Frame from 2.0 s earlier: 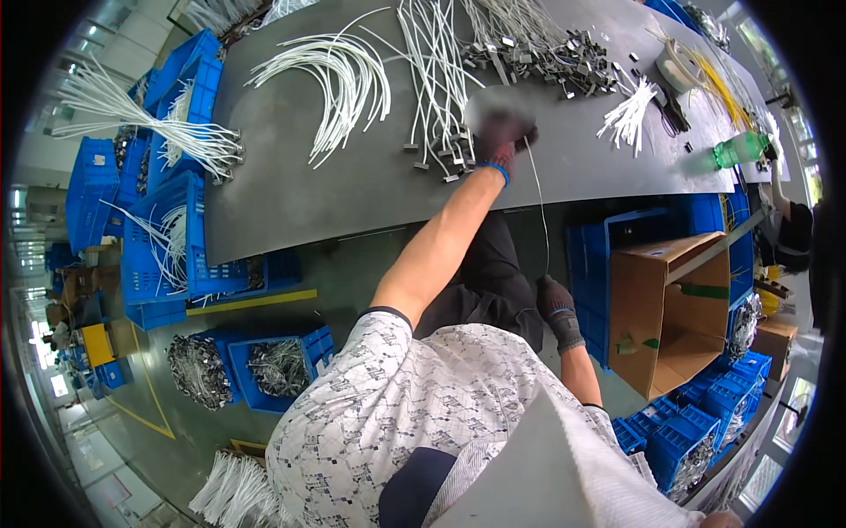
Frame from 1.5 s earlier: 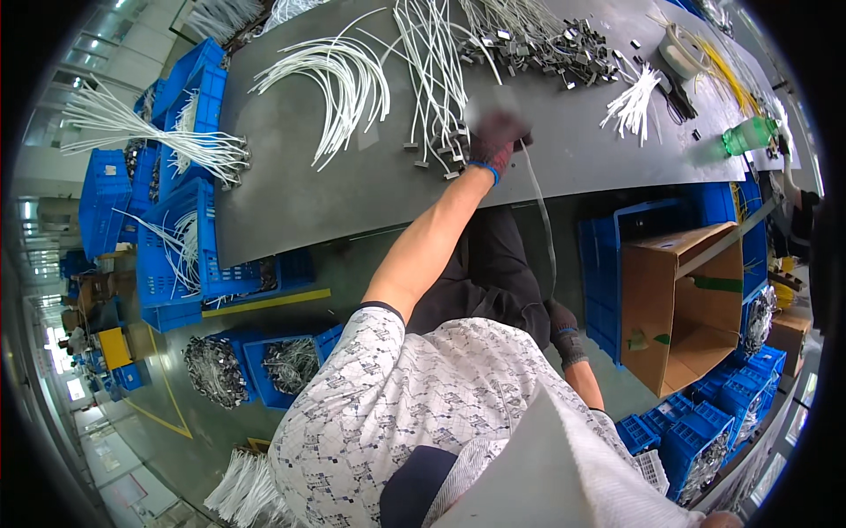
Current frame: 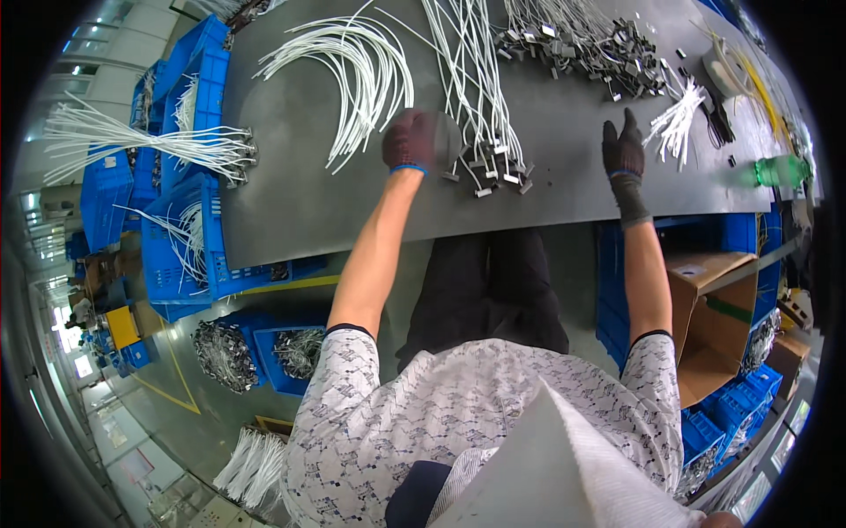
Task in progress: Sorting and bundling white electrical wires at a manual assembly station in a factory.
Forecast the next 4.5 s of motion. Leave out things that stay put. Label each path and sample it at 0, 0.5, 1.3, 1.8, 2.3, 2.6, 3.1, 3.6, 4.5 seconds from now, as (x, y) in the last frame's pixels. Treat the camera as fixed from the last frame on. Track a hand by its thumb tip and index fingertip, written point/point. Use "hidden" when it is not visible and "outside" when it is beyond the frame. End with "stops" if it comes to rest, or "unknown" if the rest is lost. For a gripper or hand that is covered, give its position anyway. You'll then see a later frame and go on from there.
white insulating sleeve: hidden (396, 46) (487, 64) (459, 66) (568, 129) (548, 134) hidden hidden hidden
thin wire with metal terminal: hidden (613, 92) (572, 211) (558, 216) (572, 244) (569, 234) hidden hidden hidden
left hand: (432, 118)/(423, 116) (406, 111)/(402, 115) (561, 152)/(562, 153) (525, 117)/(529, 117) (581, 198)/(579, 206) (572, 215)/(573, 219) (421, 129)/(400, 117) (357, 146)/(351, 149) (393, 162)/(397, 162)
right hand: (605, 122)/(620, 111) (609, 117)/(621, 119) (567, 313)/(566, 311) (571, 333)/(570, 333) (579, 273)/(574, 271) (593, 214)/(567, 212) (618, 136)/(623, 128) (621, 73)/(620, 61) (587, 248)/(589, 247)

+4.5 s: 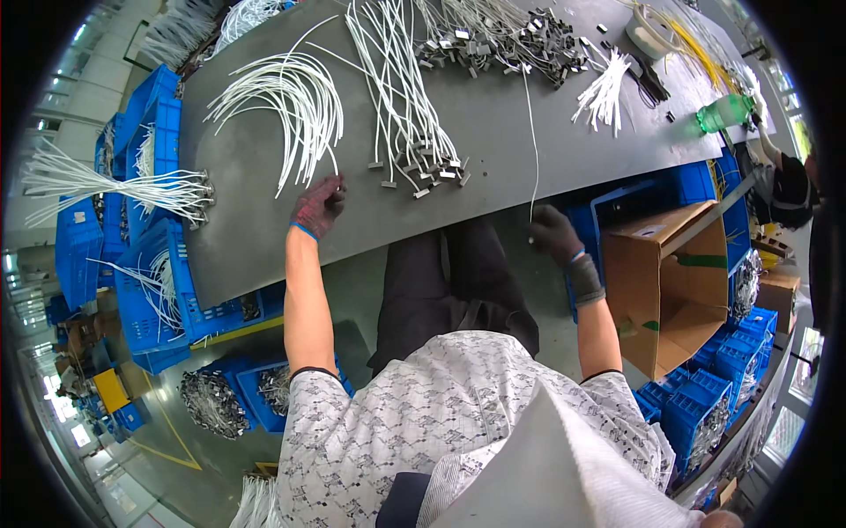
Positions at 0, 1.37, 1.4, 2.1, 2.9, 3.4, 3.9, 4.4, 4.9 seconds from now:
white insulating sleeve: (320, 121) (334, 74) (333, 75) (427, 95) (413, 107) (470, 134) hidden hidden hidden
thin wire with metal terminal: (535, 148) (505, 214) (506, 214) (516, 243) (501, 236) (518, 221) hidden hidden hidden
thin wire with metal terminal: hidden hidden hidden hidden hidden hidden hidden (526, 73) (537, 132)
left hand: (336, 181)/(340, 181) (413, 93)/(416, 98) (413, 93)/(417, 98) (478, 153)/(484, 156) (445, 138)/(450, 142) (513, 204)/(515, 201) (376, 150)/(366, 146) (308, 182)/(300, 186) (310, 206)/(303, 207)
right hand: (534, 228)/(536, 227) (549, 322)/(544, 317) (549, 322)/(544, 317) (543, 318)/(537, 311) (534, 304)/(543, 314) (516, 216)/(527, 193) (524, 118)/(533, 102) (522, 90)/(528, 87) (550, 208)/(546, 204)

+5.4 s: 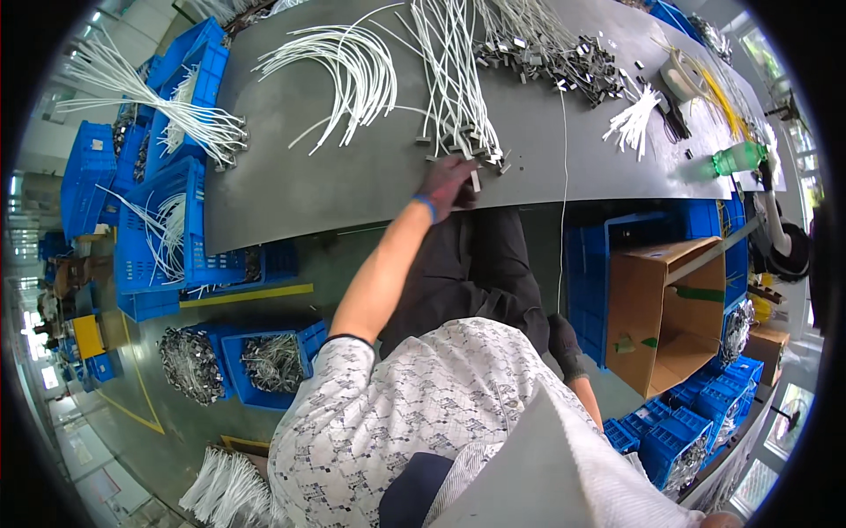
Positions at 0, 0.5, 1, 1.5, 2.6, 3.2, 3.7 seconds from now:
white insulating sleeve: (377, 108) (434, 59) (490, 78) (495, 107) (524, 142) (483, 93) hidden
thin wire with metal terminal: (564, 198) (525, 205) (531, 236) (539, 229) (544, 228) (498, 154) hidden
left hand: (475, 172)/(478, 168) (509, 111)/(511, 115) (516, 145)/(517, 149) (518, 160)/(521, 169) (541, 199)/(546, 199) (489, 137)/(486, 139) (468, 120)/(456, 114)
right hand: (551, 325)/(548, 322) (553, 308)/(548, 304) (548, 310)/(545, 309) (549, 267)/(548, 266) (538, 225)/(561, 191) (541, 154)/(525, 158) (531, 122)/(528, 113)

